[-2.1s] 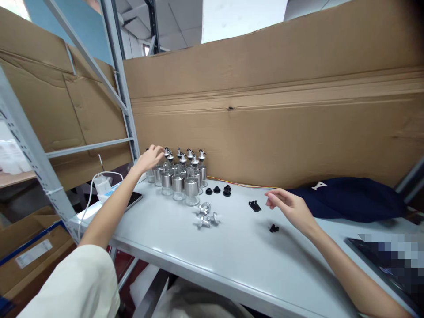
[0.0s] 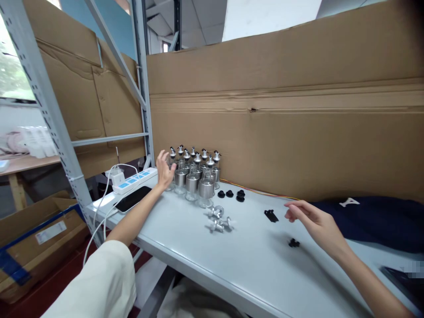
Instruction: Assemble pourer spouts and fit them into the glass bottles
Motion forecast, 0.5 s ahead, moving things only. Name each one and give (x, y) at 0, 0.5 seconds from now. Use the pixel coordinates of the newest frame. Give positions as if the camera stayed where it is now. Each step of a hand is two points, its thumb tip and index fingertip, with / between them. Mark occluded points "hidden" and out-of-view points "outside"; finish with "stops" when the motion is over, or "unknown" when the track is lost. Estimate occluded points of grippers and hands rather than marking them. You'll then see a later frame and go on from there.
left hand: (176, 164)/(171, 154) (211, 191)/(210, 178)

